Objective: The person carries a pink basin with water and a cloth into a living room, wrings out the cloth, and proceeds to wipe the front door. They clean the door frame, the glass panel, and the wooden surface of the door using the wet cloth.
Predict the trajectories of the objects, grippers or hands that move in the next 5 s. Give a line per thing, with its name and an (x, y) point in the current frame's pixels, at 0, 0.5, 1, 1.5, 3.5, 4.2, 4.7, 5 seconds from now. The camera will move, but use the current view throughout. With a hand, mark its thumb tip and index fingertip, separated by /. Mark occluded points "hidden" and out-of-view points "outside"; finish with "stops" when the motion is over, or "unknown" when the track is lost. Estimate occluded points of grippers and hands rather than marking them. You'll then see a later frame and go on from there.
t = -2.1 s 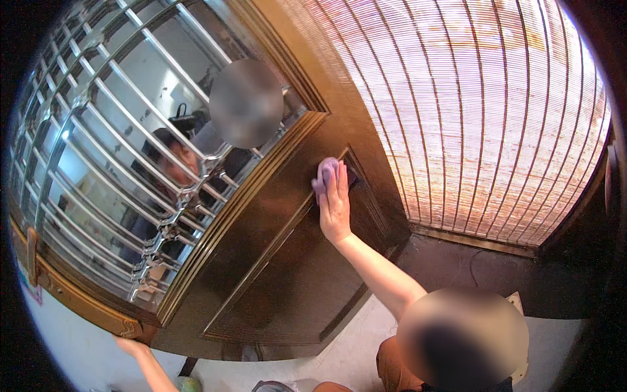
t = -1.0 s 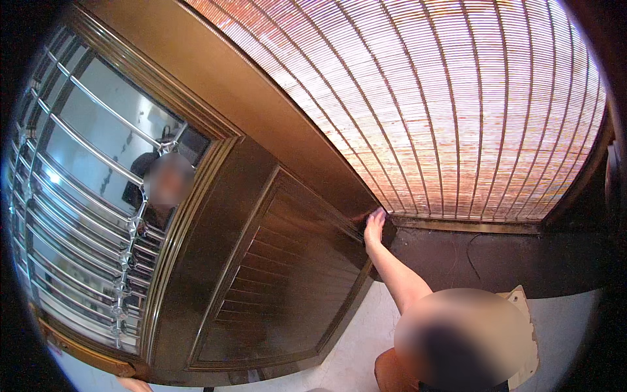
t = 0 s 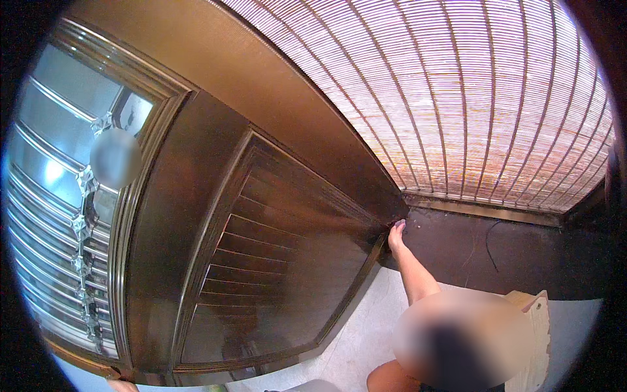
purple and black cloth: (399, 224) (389, 213) (325, 181) (389, 240) (374, 245) (276, 253) (272, 347) (220, 287)
brown door with barred glass panel: (167, 201) (170, 208) (172, 200) (170, 205) (180, 224) (153, 260) (164, 263) (166, 265)
left hand: (98, 362)/(101, 353) (104, 371)/(106, 362) (107, 371)/(111, 362) (104, 370)/(107, 359) (109, 372)/(110, 363) (154, 386)/(158, 376) (160, 383)/(167, 371) (161, 386)/(167, 377)
right hand: (391, 224)/(402, 219) (379, 223)/(388, 206) (332, 192)/(331, 178) (389, 241)/(390, 239) (378, 246)/(377, 235) (285, 259)/(272, 247) (285, 355)/(268, 359) (230, 304)/(214, 304)

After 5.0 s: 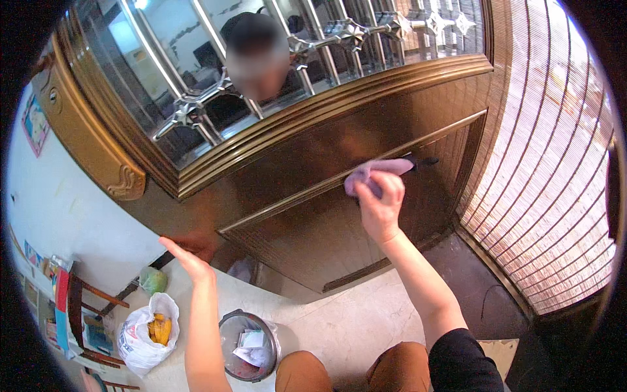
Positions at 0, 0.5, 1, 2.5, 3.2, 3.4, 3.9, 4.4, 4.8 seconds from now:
purple and black cloth: (372, 175) (378, 242) (401, 241) (423, 243) (434, 242) (430, 246) (451, 232) (445, 231) (400, 266)
brown door with barred glass panel: (289, 122) (294, 108) (300, 106) (309, 99) (308, 104) (304, 102) (308, 106) (296, 120) (296, 135)
left hand: (162, 240)/(166, 233) (161, 232)/(162, 229) (157, 234)/(158, 230) (155, 236)/(158, 228) (152, 240)/(152, 233) (150, 242)/(152, 232) (156, 243)/(154, 234) (153, 243)/(154, 237) (154, 250)/(151, 248)
right hand: (360, 196)/(354, 185) (371, 257)/(369, 251) (389, 248)/(399, 236) (420, 242)/(428, 233) (423, 242)/(438, 234) (432, 240)/(430, 239) (446, 236)/(459, 224) (441, 234)/(453, 224) (402, 256)/(409, 258)

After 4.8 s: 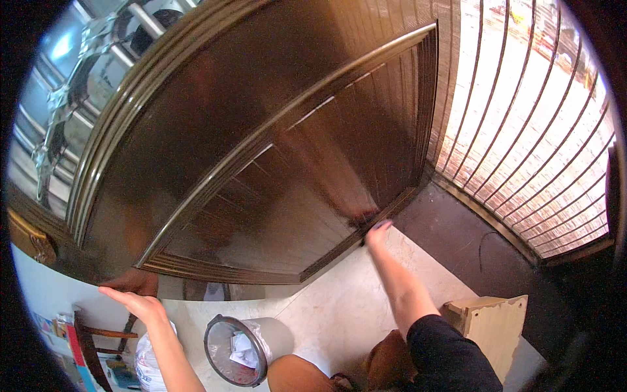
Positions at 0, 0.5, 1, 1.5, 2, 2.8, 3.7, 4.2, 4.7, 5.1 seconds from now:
purple and black cloth: (378, 228) (376, 219) (340, 231) (315, 186) (273, 255) (203, 228) (255, 270) (224, 281) (66, 220) (141, 273)
brown door with barred glass panel: (211, 118) (200, 126) (217, 116) (205, 132) (193, 118) (196, 112) (149, 136) (153, 118) (141, 122) (116, 143)
left hand: (101, 289)/(106, 285) (104, 287)/(111, 279) (109, 277)/(117, 270) (113, 276)/(122, 262) (120, 268)/(131, 247) (130, 260)/(135, 247) (119, 268)/(130, 243) (124, 258)/(138, 234) (111, 260)/(140, 230) (102, 264)/(132, 229)
right hand: (378, 218)/(386, 217) (376, 212)/(376, 207) (339, 222)/(343, 218) (300, 216)/(292, 204) (286, 261)/(261, 265) (213, 240)/(193, 236) (264, 282)/(248, 279) (240, 290)/(221, 290) (90, 239)/(66, 240) (162, 286)/(141, 290)

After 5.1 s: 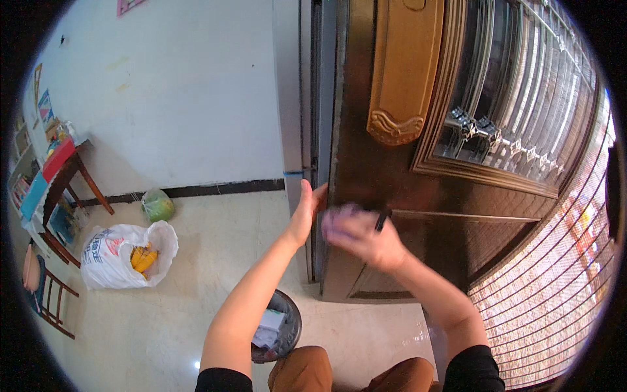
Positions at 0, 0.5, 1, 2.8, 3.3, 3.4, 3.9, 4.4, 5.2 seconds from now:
purple and black cloth: (345, 222) (328, 269) (348, 248) (407, 308) (388, 311) (368, 312) (372, 299) (426, 387) outside
brown door with barred glass panel: (456, 162) (443, 162) (431, 169) (385, 154) (378, 153) (382, 154) (403, 166) (445, 100) outside
left hand: (303, 179)/(342, 182) (324, 189)/(334, 181) (343, 197)/(334, 182) (293, 189)/(269, 180) (292, 188)/(264, 180) (290, 188)/(263, 181) (272, 198)/(261, 196) (307, 254)/(296, 240) unknown
right hand: (351, 245)/(333, 234) (331, 284)/(322, 275) (350, 265)/(335, 255) (413, 301)/(413, 299) (369, 313)/(375, 311) (350, 309)/(354, 307) (385, 297)/(379, 292) (444, 383)/(431, 378) outside

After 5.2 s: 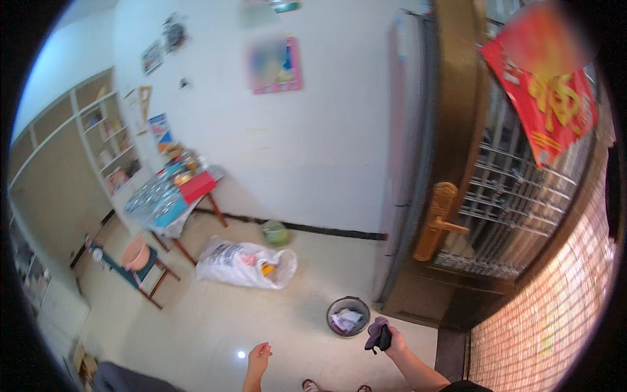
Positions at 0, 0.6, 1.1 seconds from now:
purple and black cloth: (378, 335) (220, 317) (177, 280)
left hand: (269, 347)/(269, 344) (168, 358)/(171, 358) (137, 312)/(140, 313)
right hand: (388, 326)/(378, 323) (228, 306)/(219, 307) (180, 271)/(173, 272)

